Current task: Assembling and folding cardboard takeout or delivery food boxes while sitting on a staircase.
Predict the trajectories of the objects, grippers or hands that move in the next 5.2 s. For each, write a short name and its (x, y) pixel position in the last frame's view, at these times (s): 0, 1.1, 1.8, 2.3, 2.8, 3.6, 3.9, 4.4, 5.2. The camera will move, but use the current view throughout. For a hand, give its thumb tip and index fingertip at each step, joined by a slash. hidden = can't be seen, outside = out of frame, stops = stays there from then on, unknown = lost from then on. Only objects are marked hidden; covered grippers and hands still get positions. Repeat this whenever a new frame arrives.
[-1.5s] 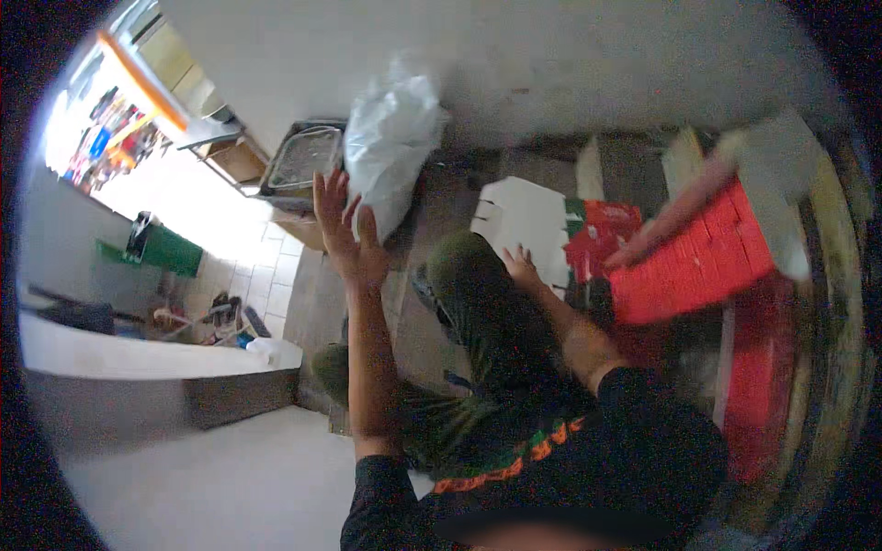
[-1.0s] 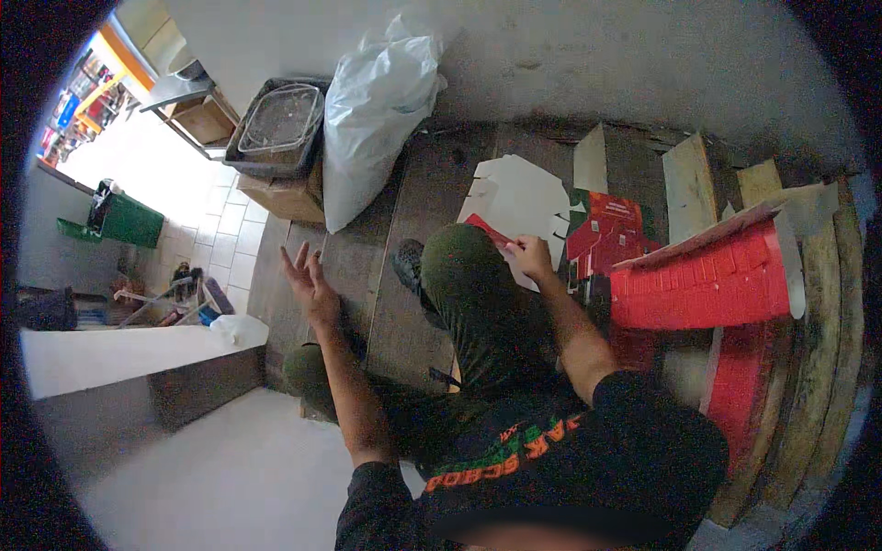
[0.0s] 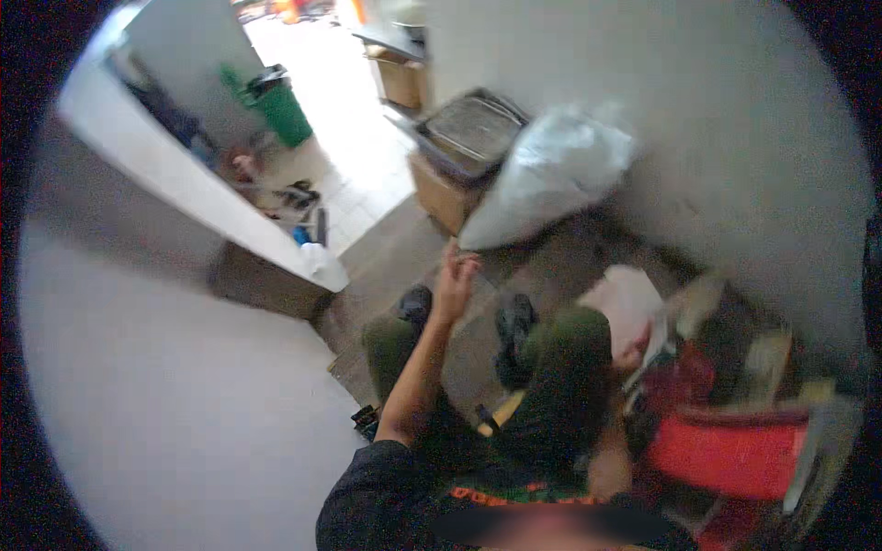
red and white takeout box: (616, 310) (438, 185) (438, 225) (440, 223) (418, 276) (520, 184) (466, 172) (467, 233) (456, 234)
left hand: (470, 262)/(457, 240) (418, 227)/(448, 223) (454, 229)/(470, 221) (483, 243)/(487, 234) (495, 276)/(489, 260) (467, 257)/(473, 230) (455, 235)/(452, 225) (463, 241)/(476, 234) (462, 240)/(471, 229)
right hand: (616, 337)/(623, 331) (495, 204)/(513, 168) (467, 264)/(464, 204) (462, 243)/(480, 220) (467, 267)/(464, 252) (578, 182)/(580, 194) (532, 217)/(529, 189) (485, 260)/(474, 230) (481, 254)/(477, 234)

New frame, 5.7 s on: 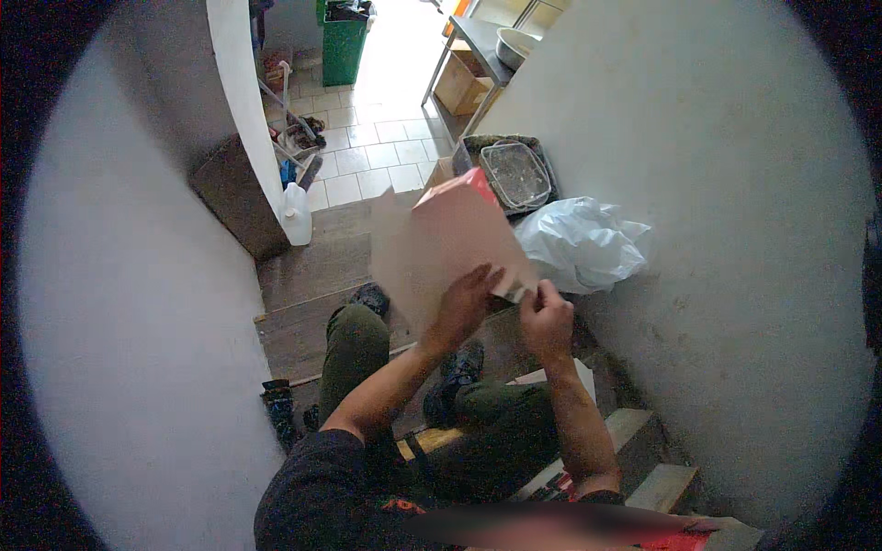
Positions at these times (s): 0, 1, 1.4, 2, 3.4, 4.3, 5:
red and white takeout box: (448, 248) (474, 240) (731, 402) outside outside (714, 537) (739, 546)
stack of nested red boxes: (677, 537) (677, 537) (677, 537) (677, 537) (677, 537) (651, 550) (664, 540)
left hand: (491, 290)/(497, 273) (504, 297)/(506, 287) (622, 407)/(634, 407) outside outside/(713, 550) outside/(681, 523) (616, 531)/(660, 486)
right hand: (523, 289)/(531, 294) (512, 308)/(522, 279) (681, 479)/(699, 466) outside outside outside outside

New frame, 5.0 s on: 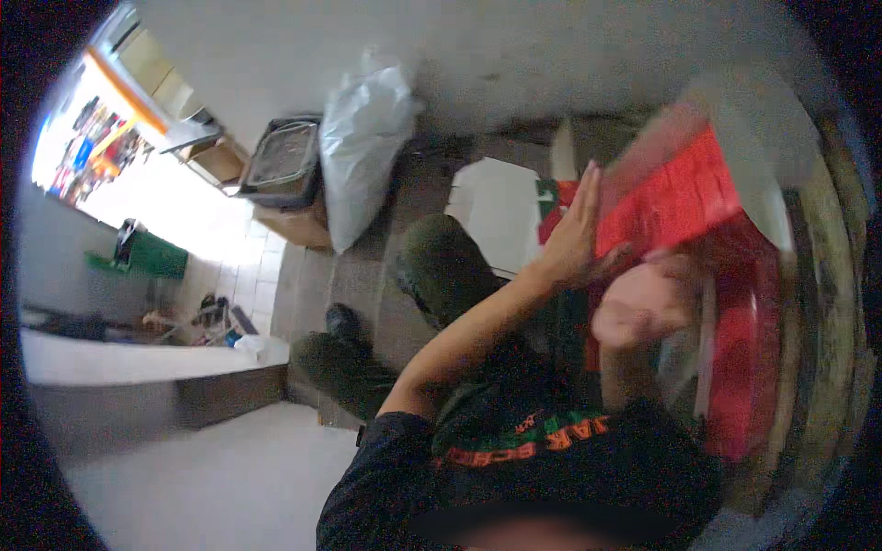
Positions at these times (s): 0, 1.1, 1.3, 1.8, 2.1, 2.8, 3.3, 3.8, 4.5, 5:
red and white takeout box: (493, 211) (422, 140) (284, 177) (253, 226) (279, 203) (290, 246) (294, 250) (307, 242) (302, 273) (322, 269)
stack of nested red boxes: (671, 207) (646, 194) stops
left hand: (622, 250)/(591, 171) (323, 255)/(325, 246) (283, 248)/(302, 222) (278, 250)/(286, 245) (311, 234)/(316, 236) (307, 243)/(311, 228) (296, 255)/(308, 236) (313, 250)/(320, 236) (361, 237)/(355, 228) (373, 246)/(364, 228)
right hand: (645, 302)/(681, 276) (423, 147)/(420, 138) (318, 230)/(304, 222) (318, 212)/(313, 159) (312, 232)/(290, 199) (297, 258)/(286, 217) (316, 284)/(306, 260) (310, 260)/(319, 239) (310, 240)/(304, 234) (320, 250)/(305, 235)

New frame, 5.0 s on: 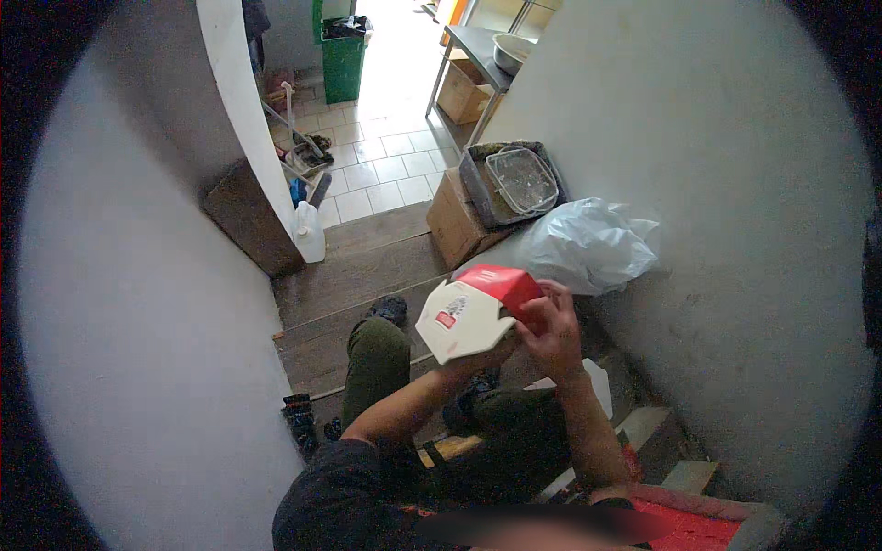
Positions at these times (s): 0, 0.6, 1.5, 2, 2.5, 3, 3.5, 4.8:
red and white takeout box: (477, 311) (544, 288) (525, 296) (498, 317) (513, 301) (496, 297) (473, 286) (498, 322)
left hand: (515, 343)/(526, 326) (493, 309)/(505, 291) (508, 305)/(515, 299) (495, 293)/(506, 287) (520, 315)/(528, 308) (530, 330)/(537, 316) (513, 326)/(514, 319) (524, 335)/(527, 320)
right hand: (520, 324)/(529, 302) (599, 296)/(603, 314) (521, 336)/(535, 309) (518, 336)/(518, 308) (530, 329)/(539, 307) (533, 328)/(535, 311) (521, 331)/(527, 322) (531, 318)/(539, 299)

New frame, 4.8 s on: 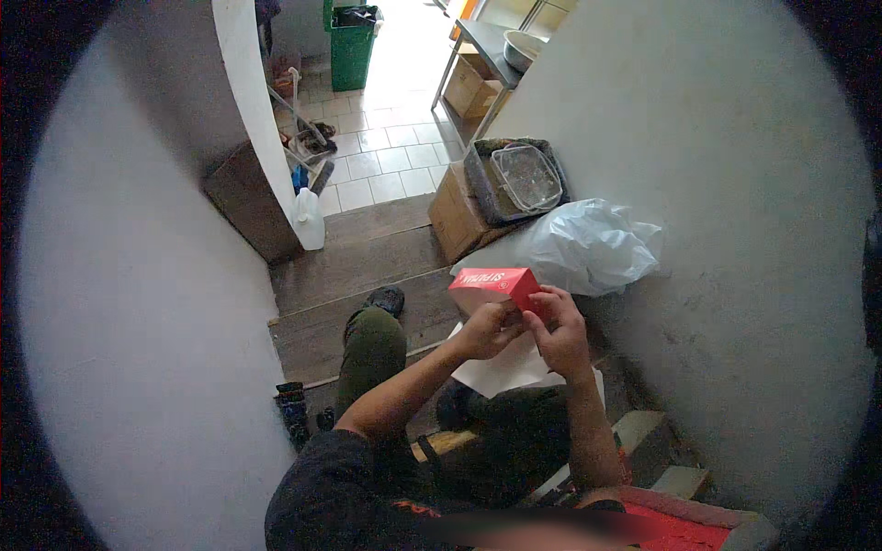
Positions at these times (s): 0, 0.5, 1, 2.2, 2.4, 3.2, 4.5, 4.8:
red and white takeout box: (496, 317) (494, 332) (495, 331) (754, 461) outside outside outside outside
left hand: (522, 332)/(526, 316) (523, 332)/(525, 324) (524, 332)/(527, 319) (724, 453)/(737, 461) (703, 550)/(746, 539) outside (678, 453)/(702, 440) (516, 306)/(519, 296)
right hand: (530, 315)/(539, 295) (530, 326)/(539, 303) (533, 325)/(541, 305) (715, 527)/(736, 512) outside outside (618, 452)/(615, 449) (547, 417)/(548, 419)

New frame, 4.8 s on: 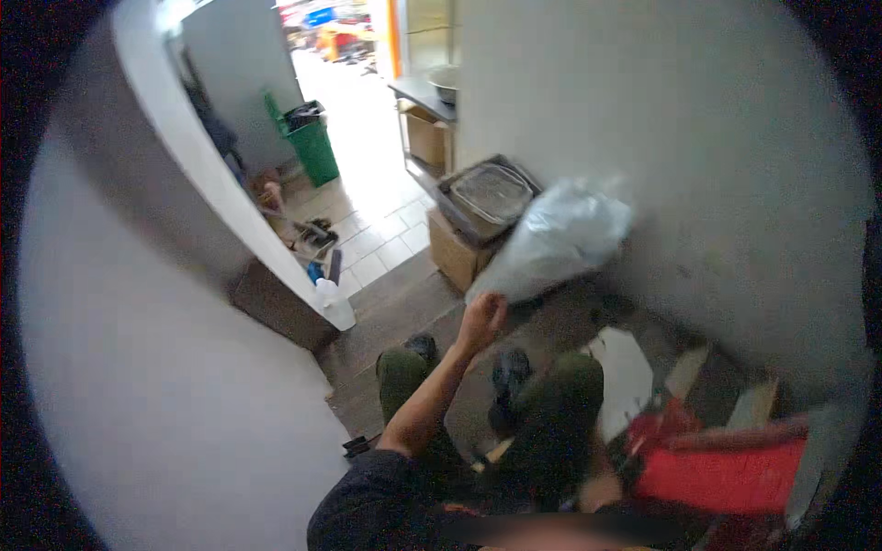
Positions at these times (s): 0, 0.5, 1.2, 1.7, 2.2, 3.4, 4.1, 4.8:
red and white takeout box: (622, 375) (613, 362) (465, 246) (422, 232) (442, 246) (426, 272) (418, 264) (423, 301)
left hand: (501, 303)/(501, 295) (495, 316)/(494, 310) (470, 295)/(488, 288) (450, 272)/(452, 275) (472, 282)/(446, 283) (477, 296)/(484, 286) (495, 310)/(497, 302) (488, 317)/(488, 301)
right hand: (596, 394)/(599, 395) (626, 396)/(626, 402) (491, 347)/(494, 315) (506, 254)/(542, 220) (493, 286)/(486, 270) (466, 316)/(482, 289) (483, 296)/(480, 283) (485, 298)/(488, 279)

